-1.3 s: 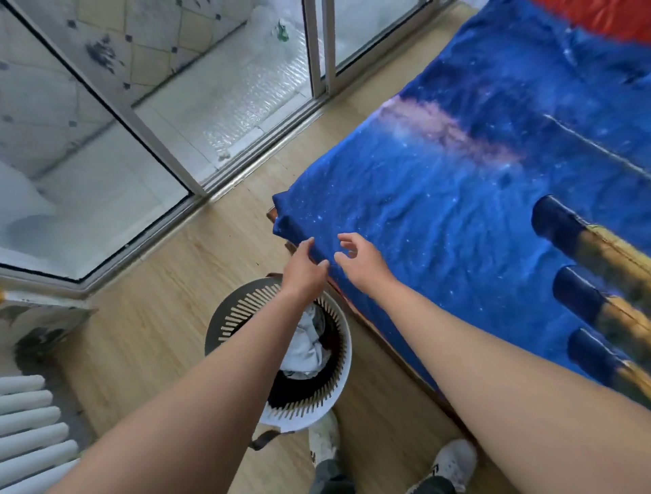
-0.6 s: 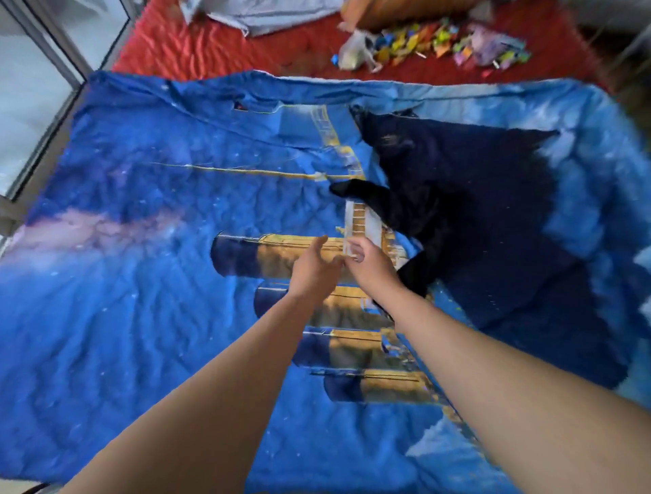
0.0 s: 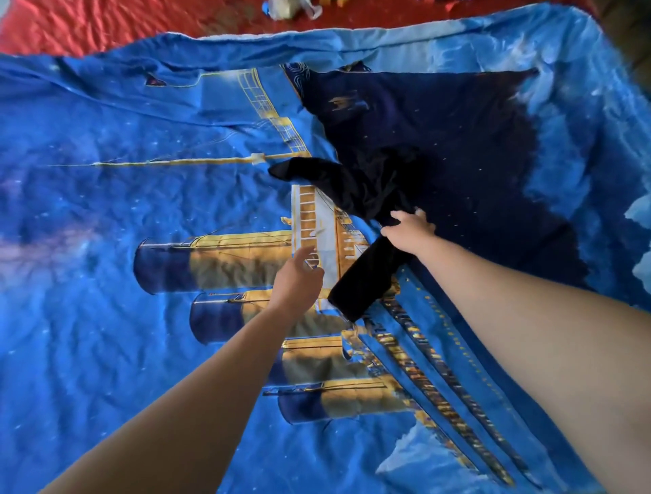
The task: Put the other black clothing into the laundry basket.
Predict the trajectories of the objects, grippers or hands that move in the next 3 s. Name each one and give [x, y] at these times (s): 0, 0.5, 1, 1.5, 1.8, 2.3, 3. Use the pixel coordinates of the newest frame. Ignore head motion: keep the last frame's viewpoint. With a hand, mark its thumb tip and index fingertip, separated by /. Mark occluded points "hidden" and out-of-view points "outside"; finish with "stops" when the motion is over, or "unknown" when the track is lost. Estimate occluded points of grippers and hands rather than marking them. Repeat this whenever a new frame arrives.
black garment: [374, 204] [333, 155] [316, 154] [57, 284] outside outside outside
left hand: [314, 269]/[313, 246] [358, 210]/[303, 175] [294, 159]/[313, 154] [4, 317]/[19, 303] outside outside outside
right hand: [385, 227]/[393, 213] [360, 90]/[376, 135] [332, 143]/[311, 167] [42, 294]/[56, 300] outside outside outside

